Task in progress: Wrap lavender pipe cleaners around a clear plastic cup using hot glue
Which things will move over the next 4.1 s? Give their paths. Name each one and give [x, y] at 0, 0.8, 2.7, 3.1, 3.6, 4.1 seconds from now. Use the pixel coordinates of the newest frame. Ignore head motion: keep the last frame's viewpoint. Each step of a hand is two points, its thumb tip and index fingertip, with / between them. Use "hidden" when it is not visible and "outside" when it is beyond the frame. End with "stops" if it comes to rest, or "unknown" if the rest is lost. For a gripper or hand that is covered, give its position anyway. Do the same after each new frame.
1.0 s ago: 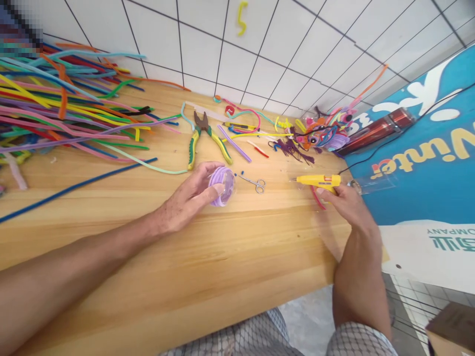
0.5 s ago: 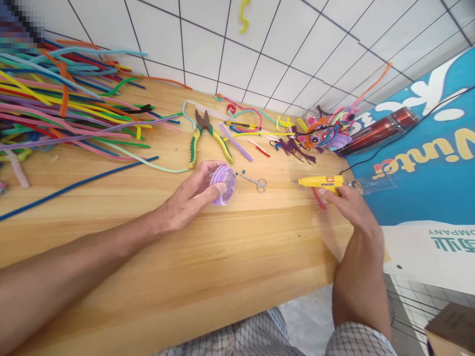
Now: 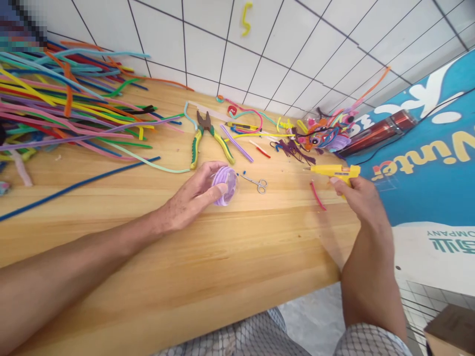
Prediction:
yellow hot glue gun: [338, 172] [317, 171] [319, 173] [314, 173] stops
right hand: [329, 179]/[339, 191] [312, 178]/[317, 185] [313, 180]/[318, 187] [309, 180]/[319, 189] [310, 183]/[320, 191] [311, 183]/[321, 192]

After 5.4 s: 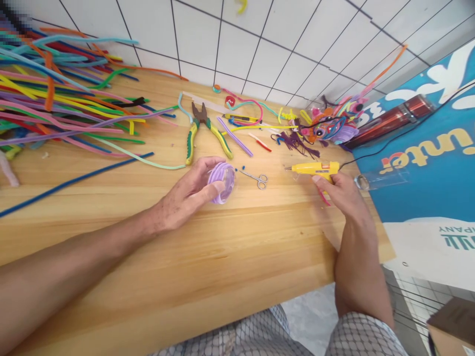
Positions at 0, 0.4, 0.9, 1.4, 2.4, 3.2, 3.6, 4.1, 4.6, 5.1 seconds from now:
yellow hot glue gun: [318, 169] [316, 170] [317, 167] [317, 168] [300, 168] [318, 167] [313, 167] [310, 168] [305, 170] [315, 168]
right hand: [311, 176]/[324, 187] [312, 178]/[324, 188] [312, 176]/[323, 186] [311, 176]/[322, 186] [296, 176]/[302, 184] [311, 174]/[323, 186] [306, 174]/[319, 185] [303, 176]/[314, 188] [302, 177]/[310, 187] [308, 175]/[320, 185]

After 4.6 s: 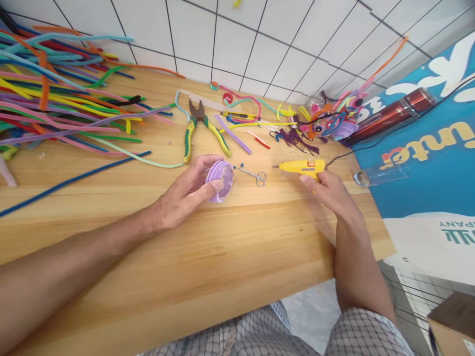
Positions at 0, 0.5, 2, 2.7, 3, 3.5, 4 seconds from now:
yellow hot glue gun: [304, 167] [314, 165] [313, 163] [316, 165] [314, 164] [312, 163] [316, 163]
right hand: [301, 174]/[310, 184] [307, 172]/[319, 182] stops

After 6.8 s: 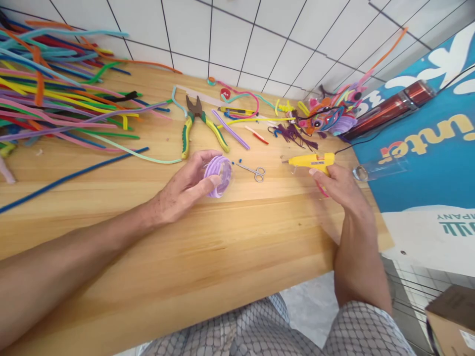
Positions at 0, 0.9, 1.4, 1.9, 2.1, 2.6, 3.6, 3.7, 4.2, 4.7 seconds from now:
yellow hot glue gun: [314, 161] [314, 161] [313, 161] [328, 150] [320, 145] [276, 158] [273, 162] stops
right hand: [307, 167]/[326, 181] [306, 167]/[326, 180] [306, 168]/[325, 180] [310, 159]/[319, 173] [301, 160]/[307, 165] [265, 174]/[261, 169] [260, 180]/[262, 178] [260, 180]/[261, 178] stops

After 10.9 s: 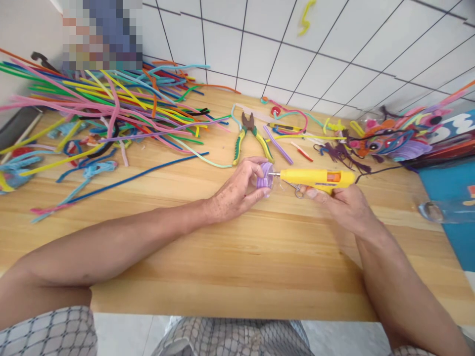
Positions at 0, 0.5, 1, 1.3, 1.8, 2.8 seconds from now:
yellow hot glue gun: hidden [426, 149] [367, 181] [368, 183] [368, 183] hidden
left hand: [268, 191]/[263, 180] [268, 193]/[270, 165] [268, 193]/[269, 166] [266, 189]/[265, 162] [266, 189]/[267, 163] [274, 189]/[272, 164]

